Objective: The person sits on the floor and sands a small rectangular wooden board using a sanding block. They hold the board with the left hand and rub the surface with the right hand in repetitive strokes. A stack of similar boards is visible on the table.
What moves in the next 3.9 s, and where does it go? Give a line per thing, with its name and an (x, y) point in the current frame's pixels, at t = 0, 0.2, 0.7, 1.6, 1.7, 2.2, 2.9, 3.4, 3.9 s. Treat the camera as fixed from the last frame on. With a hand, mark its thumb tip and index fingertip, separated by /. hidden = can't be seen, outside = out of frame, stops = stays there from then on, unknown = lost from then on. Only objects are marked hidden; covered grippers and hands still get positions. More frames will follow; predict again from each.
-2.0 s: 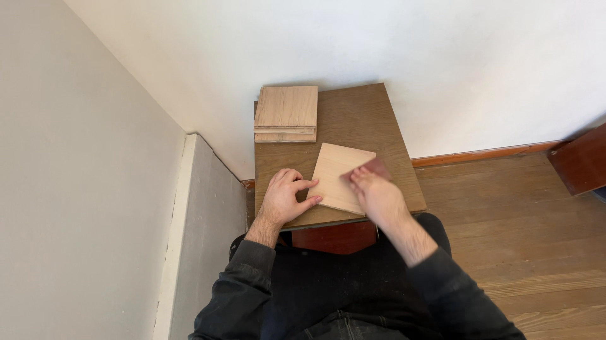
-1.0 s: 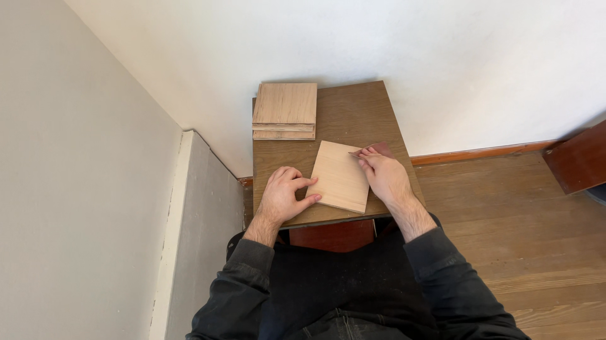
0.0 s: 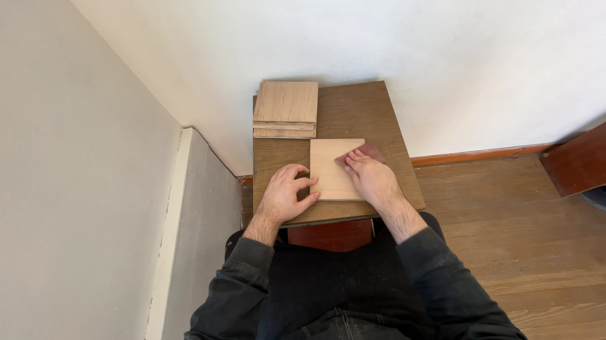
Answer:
reddish-brown sandpaper piece: (361, 156) (356, 150) (367, 170) (338, 164) (331, 176) (335, 167) (336, 180) (345, 173) (365, 177)
left hand: (318, 195)/(316, 182) (318, 196)/(318, 183) (319, 197)/(316, 166) (323, 203)/(309, 156) (323, 204)/(309, 157) (326, 214)/(311, 157) (320, 193)/(315, 163) (317, 190)/(317, 169) (318, 188)/(318, 170)
right hand: (346, 169)/(346, 157) (338, 163)/(340, 154) (352, 185)/(351, 174) (324, 181)/(322, 171) (320, 195)/(316, 184) (323, 186)/(319, 175) (324, 202)/(320, 191) (331, 191)/(329, 180) (351, 193)/(348, 183)

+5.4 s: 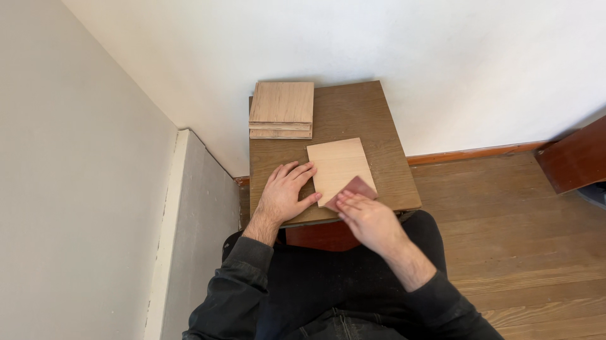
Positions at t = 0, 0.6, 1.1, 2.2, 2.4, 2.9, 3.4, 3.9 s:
reddish-brown sandpaper piece: (351, 195) (369, 173) (368, 197) (372, 183) (362, 153) (363, 178) (353, 153) (360, 156)
right hand: (340, 215)/(337, 204) (352, 190)/(350, 180) (357, 217)/(354, 204) (360, 196)/(356, 187) (350, 165)/(346, 156) (351, 198)/(348, 186) (342, 168)/(339, 157) (347, 170)/(344, 160)

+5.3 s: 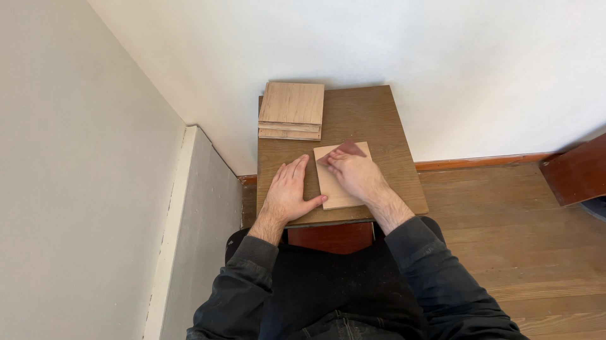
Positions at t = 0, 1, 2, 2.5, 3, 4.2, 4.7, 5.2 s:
reddish-brown sandpaper piece: (342, 155) (329, 157) (363, 177) (327, 149) (372, 181) (349, 195) (352, 197) (356, 194)
left hand: (327, 199)/(308, 157) (330, 201)/(308, 156) (329, 200)/(308, 158) (326, 198)/(306, 157) (322, 187)/(316, 167) (316, 180)/(318, 169) stops
right hand: (329, 167)/(327, 158) (316, 172)/(314, 162) (347, 193)/(345, 181) (312, 163)/(311, 155) (358, 197)/(356, 185) (337, 216)/(333, 204) (339, 217)/(337, 206) (343, 213)/(341, 202)

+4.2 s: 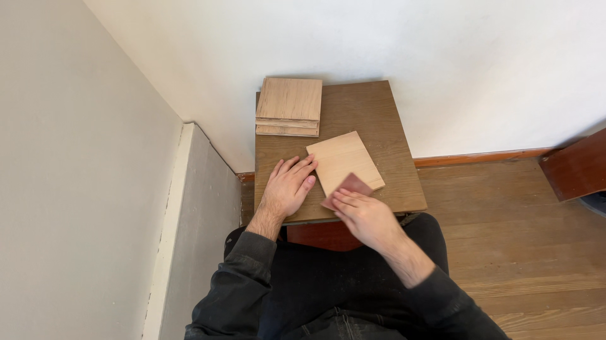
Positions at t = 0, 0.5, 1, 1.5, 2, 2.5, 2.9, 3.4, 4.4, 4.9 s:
light square wooden board: (345, 165) (345, 166) (344, 165) (345, 165) (344, 166) (343, 168) (341, 168) (342, 168) (340, 170) (334, 173)
reddish-brown sandpaper piece: (347, 192) (350, 194) (354, 191) (343, 194) (347, 194) (356, 192) (360, 183) (341, 189) (368, 187) (367, 195)
right hand: (335, 213)/(331, 201) (337, 214)/(335, 203) (341, 210)/(340, 198) (329, 212)/(329, 200) (334, 209)/(333, 197) (341, 209)/(341, 196) (343, 199)/(343, 187) (331, 207)/(329, 195) (353, 206)/(351, 193) (354, 213)/(353, 200)

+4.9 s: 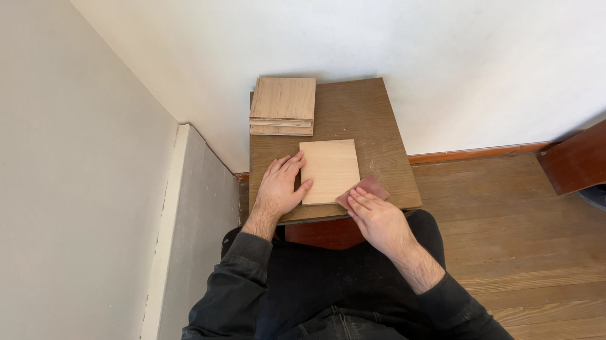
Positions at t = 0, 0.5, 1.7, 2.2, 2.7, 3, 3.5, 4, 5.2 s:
reddish-brown sandpaper piece: (363, 193) (354, 146) (361, 188) (351, 144) (357, 164) (340, 142) (330, 142) (315, 142) (331, 147)
right hand: (350, 211)/(349, 197) (342, 160)/(340, 150) (350, 205)/(345, 192) (338, 156)/(336, 147) (343, 176)/(341, 166) (324, 154)/(325, 145) (316, 153)/(316, 144) (304, 150)/(303, 147) (320, 158)/(319, 150)

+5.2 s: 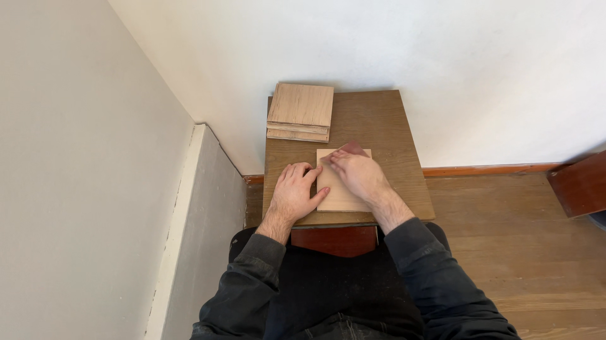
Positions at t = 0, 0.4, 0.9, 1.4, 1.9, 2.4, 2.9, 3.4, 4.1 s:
reddish-brown sandpaper piece: (346, 155) (366, 152) (370, 177) (360, 178) (366, 155) (376, 188) (359, 178) (363, 157) (369, 171)
right hand: (334, 165)/(332, 157) (349, 167)/(347, 157) (358, 192)/(355, 182) (349, 197)/(345, 185) (352, 168)/(350, 158) (362, 202)/(359, 191) (346, 196)/(343, 183) (350, 169)/(349, 159) (355, 185)/(352, 175)

